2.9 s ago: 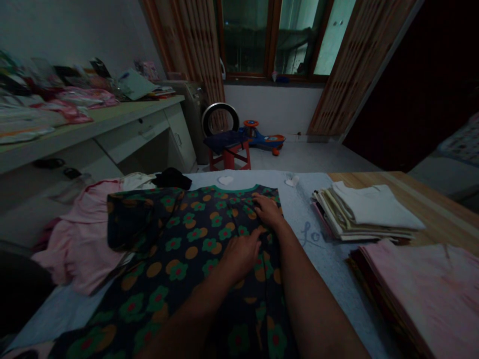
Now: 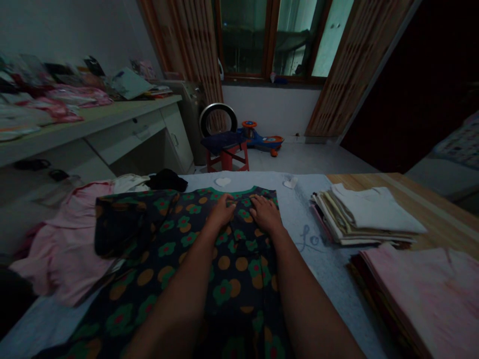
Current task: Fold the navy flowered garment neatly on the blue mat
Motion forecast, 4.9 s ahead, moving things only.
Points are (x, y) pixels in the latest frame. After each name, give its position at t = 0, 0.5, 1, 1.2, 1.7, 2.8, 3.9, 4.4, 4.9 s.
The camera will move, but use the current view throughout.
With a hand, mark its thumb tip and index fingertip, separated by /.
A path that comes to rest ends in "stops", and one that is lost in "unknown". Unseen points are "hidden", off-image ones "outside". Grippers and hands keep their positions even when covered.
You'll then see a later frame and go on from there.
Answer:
navy flowered garment: (190, 264) (193, 264) (193, 267) (194, 266) (194, 275) stops
left hand: (234, 205)/(234, 201) (243, 225)/(241, 210) (244, 234)/(244, 212) (244, 231)/(248, 220) (247, 238)/(244, 216) (251, 229)/(240, 211) (243, 219)/(239, 205) (256, 204)/(253, 193) (259, 200)/(263, 193)

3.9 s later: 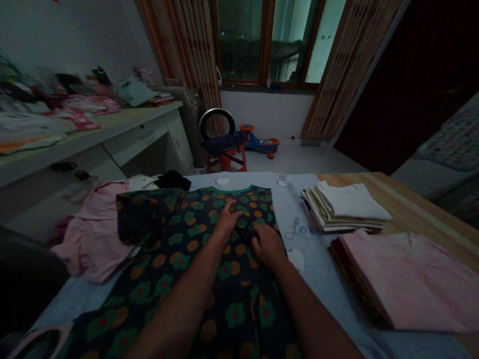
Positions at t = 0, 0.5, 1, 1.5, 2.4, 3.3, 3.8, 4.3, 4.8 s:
left hand: (241, 212)/(237, 201) (252, 199)/(250, 190) (255, 197)/(259, 190) (253, 200)/(254, 198) (264, 202)/(268, 196) (253, 234)/(254, 230) (253, 236)/(256, 231) (260, 239)/(257, 233) (256, 237)/(258, 231)
right hand: (255, 237)/(251, 233) (258, 234)/(255, 231) (260, 228)/(265, 222) (269, 233)/(266, 227) (269, 233)/(270, 229) (272, 230)/(274, 227) (261, 207)/(258, 202) stops

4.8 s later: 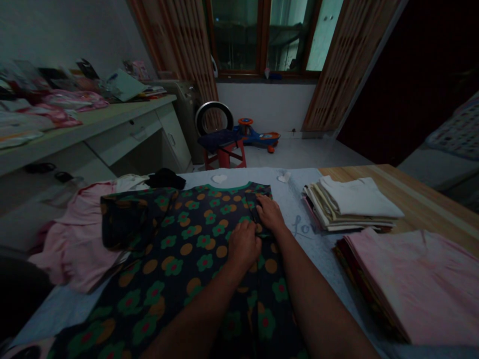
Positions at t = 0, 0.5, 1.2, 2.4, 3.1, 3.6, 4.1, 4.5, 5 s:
left hand: (255, 237)/(257, 231) (262, 239)/(257, 231) (257, 241)/(256, 236) (259, 239)/(262, 234) (259, 240)/(259, 236) (255, 242)/(263, 239) (259, 234)/(265, 229) (263, 214)/(268, 210) (271, 205)/(271, 195)
right hand: (257, 207)/(256, 199) (257, 207)/(254, 199) (254, 208)/(255, 197) (256, 202)/(254, 194) (273, 239)/(270, 228) (278, 234)/(271, 235) (271, 234)/(265, 223) (273, 236)/(267, 227) (273, 235)/(268, 229)

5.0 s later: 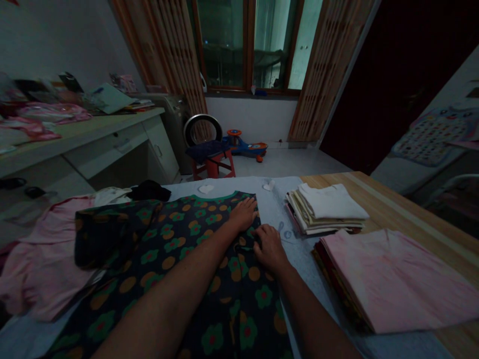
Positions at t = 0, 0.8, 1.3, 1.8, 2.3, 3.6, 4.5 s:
left hand: (256, 213)/(256, 203) (258, 205)/(257, 197) (251, 203)/(248, 194) (253, 237)/(254, 221) (247, 268)/(252, 248) (243, 267)/(247, 249) (244, 265)/(246, 247)
right hand: (257, 242)/(253, 237) (257, 243)/(252, 236) (257, 243)/(252, 236) (260, 240)/(255, 237) (258, 221)/(250, 216) (231, 214)/(232, 202) (243, 222)/(242, 212)

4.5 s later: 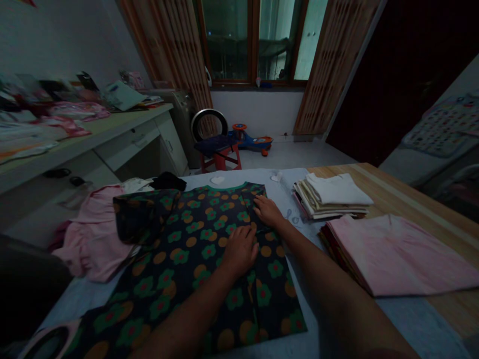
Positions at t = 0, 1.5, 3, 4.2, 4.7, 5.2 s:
navy flowered garment: (198, 254) (198, 254) (196, 254) (189, 260) stops
left hand: (256, 244)/(258, 230) (263, 316)/(266, 285) (260, 330)/(266, 321) stops
right hand: (254, 209)/(252, 201) (267, 287)/(260, 263) (264, 259)/(262, 262) (285, 250)/(285, 251) (297, 251)/(291, 243) (283, 254)/(279, 238)

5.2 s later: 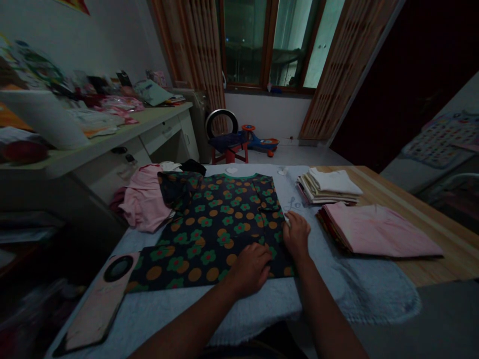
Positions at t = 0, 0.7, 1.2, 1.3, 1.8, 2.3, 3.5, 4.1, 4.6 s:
left hand: (268, 268)/(274, 263) (269, 268)/(273, 263) (268, 269)/(273, 263) (268, 269)/(273, 263) (267, 270)/(274, 262) (239, 255)/(244, 235) (237, 250)/(240, 231) (192, 219)/(190, 208) (181, 204)/(181, 195)
right hand: (287, 225)/(284, 214) (266, 209)/(263, 211) (257, 206)/(259, 203) (260, 198)/(261, 202) (254, 198)/(257, 190) (257, 189)/(258, 184) (257, 215)/(261, 203) (257, 216)/(256, 211) unknown

